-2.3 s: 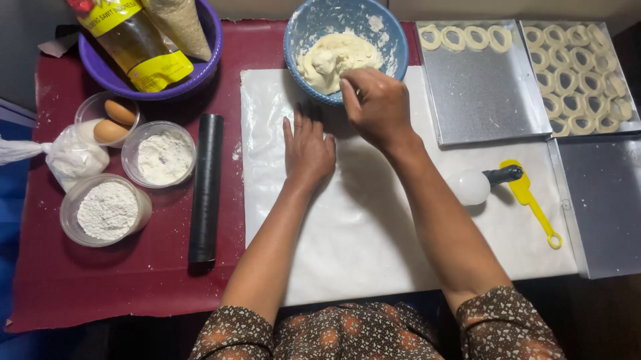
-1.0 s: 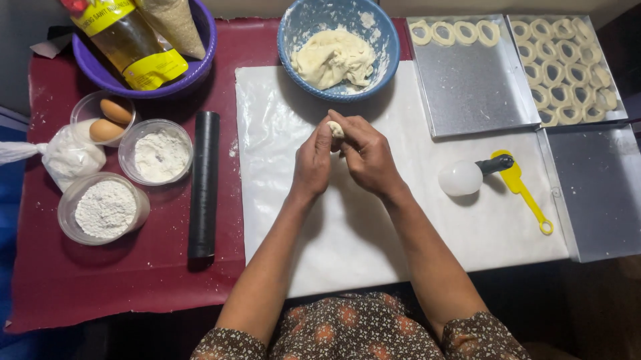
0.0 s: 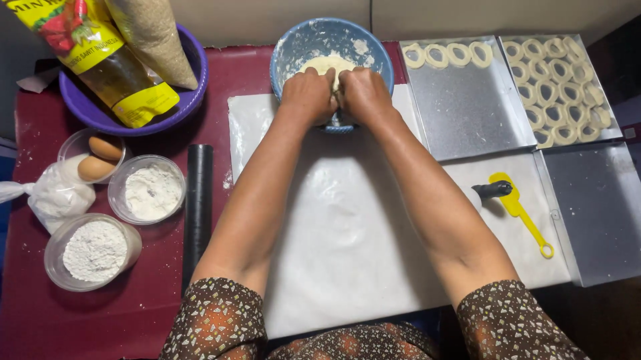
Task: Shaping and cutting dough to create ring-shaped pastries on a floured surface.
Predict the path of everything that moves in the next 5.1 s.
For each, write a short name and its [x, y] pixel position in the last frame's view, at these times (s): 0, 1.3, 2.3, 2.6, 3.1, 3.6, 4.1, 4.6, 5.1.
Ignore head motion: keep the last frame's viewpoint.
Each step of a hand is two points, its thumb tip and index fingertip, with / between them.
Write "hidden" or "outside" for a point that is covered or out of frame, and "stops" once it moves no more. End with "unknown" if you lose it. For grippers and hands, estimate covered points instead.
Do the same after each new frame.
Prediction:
small piece of dough: hidden [322, 200] hidden hidden hidden hidden hidden [338, 223] hidden
left hand: [332, 99]/[331, 70] [313, 168]/[337, 179] [297, 204]/[317, 166] [319, 204]/[334, 182] [323, 203]/[343, 187] [312, 198]/[343, 182] [302, 185]/[326, 165] [310, 194]/[342, 176] [320, 195]/[337, 173]
right hand: [345, 87]/[345, 86] [328, 200]/[321, 193] [301, 223]/[307, 168] [320, 192]/[322, 159] [315, 192]/[327, 152] [303, 218]/[314, 167] [318, 239]/[314, 178] [337, 186]/[334, 148] [316, 202]/[320, 154]

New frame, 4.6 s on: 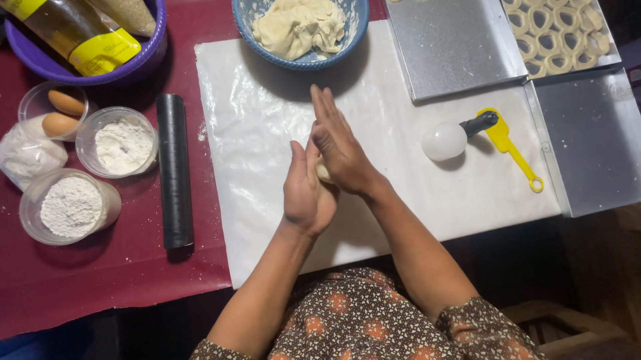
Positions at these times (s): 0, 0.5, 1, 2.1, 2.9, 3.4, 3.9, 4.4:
left hand: [291, 142]/[326, 122] [302, 143]/[320, 119] [281, 139]/[303, 121] [294, 145]/[315, 124] [290, 136]/[313, 114] [288, 142]/[321, 119] [313, 148]/[332, 126] [280, 142]/[303, 121]
right hand: [318, 130]/[315, 89] [296, 150]/[299, 96] [293, 196]/[291, 133] [296, 189]/[301, 133] [309, 186]/[302, 128] [354, 160]/[338, 134] [315, 147]/[313, 102] [311, 186]/[302, 134]

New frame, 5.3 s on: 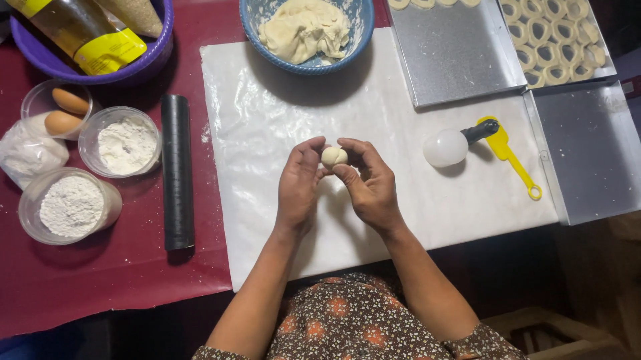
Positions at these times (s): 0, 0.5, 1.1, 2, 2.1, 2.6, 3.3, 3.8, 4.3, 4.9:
small piece of dough: [334, 157] [328, 167] [335, 170] [333, 169] [331, 174] [326, 179] [331, 185] [337, 183] [332, 174] [329, 186]
left hand: [308, 153]/[323, 141] [324, 162]/[333, 163] [327, 169]/[337, 172] [325, 165]/[323, 168] [316, 163]/[319, 167] [301, 168]/[315, 170] [315, 154]/[321, 169] [319, 162]/[331, 162] [316, 165]/[310, 151] [326, 174]/[323, 176]
right hand: [336, 166]/[338, 144] [337, 171]/[333, 158] [342, 167]/[336, 162] [334, 178]/[332, 170] [337, 180]/[333, 176] [338, 172]/[330, 173] [340, 173]/[326, 172] [343, 168]/[334, 164] [340, 179]/[338, 177] [341, 182]/[339, 173]

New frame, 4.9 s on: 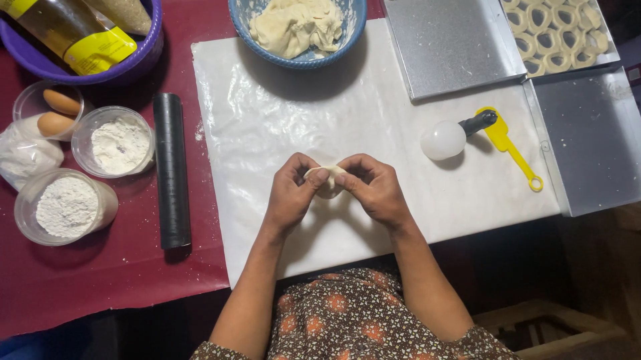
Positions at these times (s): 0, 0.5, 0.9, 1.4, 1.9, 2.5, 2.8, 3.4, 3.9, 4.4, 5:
small piece of dough: [327, 181] [333, 172] [327, 177] [321, 175] [324, 185] [305, 176] [302, 177] [303, 176] [305, 178] stops
black rolling pin: [171, 171] [171, 171] [171, 171] [171, 171] [171, 171] [171, 171] [171, 171] [171, 171] [171, 171] [171, 171] [203, 178]
left hand: [324, 169]/[320, 171] [325, 160]/[328, 169] [311, 154]/[314, 168] [298, 158]/[305, 163] [312, 166]/[315, 174] [298, 150]/[289, 157] [292, 152]/[285, 156] [289, 169]/[289, 159] [304, 194]/[293, 160] [218, 179]/[189, 159] [216, 210]/[186, 194]
right hand: [339, 177]/[337, 168] [333, 172]/[328, 173] [336, 159]/[329, 166] [324, 181]/[325, 169] [330, 173]/[323, 171] [310, 156]/[307, 155] [313, 160]/[316, 156] [317, 157]/[316, 152] [320, 169]/[318, 164] [321, 179]/[319, 173] [342, 160]/[336, 155]

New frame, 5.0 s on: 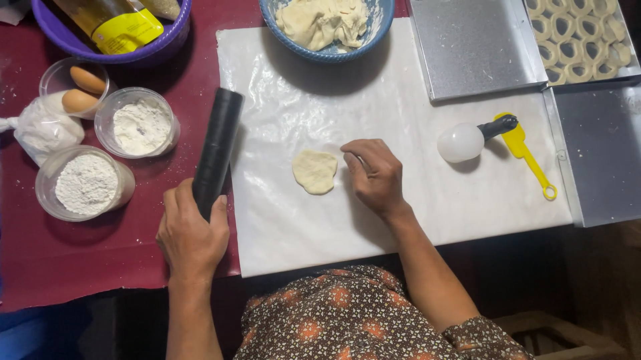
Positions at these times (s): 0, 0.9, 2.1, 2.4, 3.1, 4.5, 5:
black rolling pin: [214, 160] [301, 168] [314, 211] [315, 195] [313, 147] [300, 169] [292, 132]
left hand: [222, 197]/[194, 179] [289, 158]/[265, 128] [295, 227]/[288, 195] [293, 210]/[292, 180] [299, 130]/[287, 101] [296, 194]/[277, 164] [275, 127]/[261, 98]
right hand: [351, 155]/[345, 150] [316, 146]/[343, 106] [352, 227]/[352, 197] [352, 210]/[355, 180] [334, 138]/[353, 106] [324, 178]/[326, 146] [309, 124]/[322, 93]

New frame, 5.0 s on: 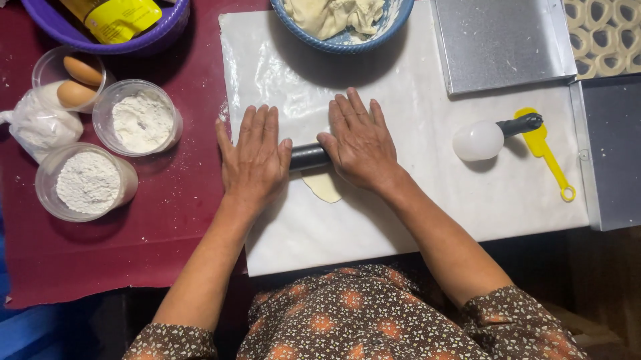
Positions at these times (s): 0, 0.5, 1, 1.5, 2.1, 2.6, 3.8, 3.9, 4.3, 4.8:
black rolling pin: [306, 157] [305, 139] [310, 165] [310, 182] [310, 198] [311, 209] [322, 179] [322, 183] [327, 197] [333, 213]
left hand: [286, 141]/[271, 108] [287, 112]/[268, 76] [298, 158]/[275, 117] [296, 191]/[284, 150] [287, 211]/[285, 178] [277, 213]/[284, 192] [309, 193]/[285, 155] [311, 201]/[289, 162] [318, 230]/[297, 189] [306, 230]/[298, 208]
right hand: [321, 137]/[336, 102] [316, 106]/[340, 70] [323, 164]/[354, 116] [326, 209]/[357, 162] [337, 247]/[353, 206] [354, 228]/[351, 199] [350, 165]/[372, 124] [353, 175]/[377, 132] [361, 214]/[388, 169] [371, 242]/[388, 206]

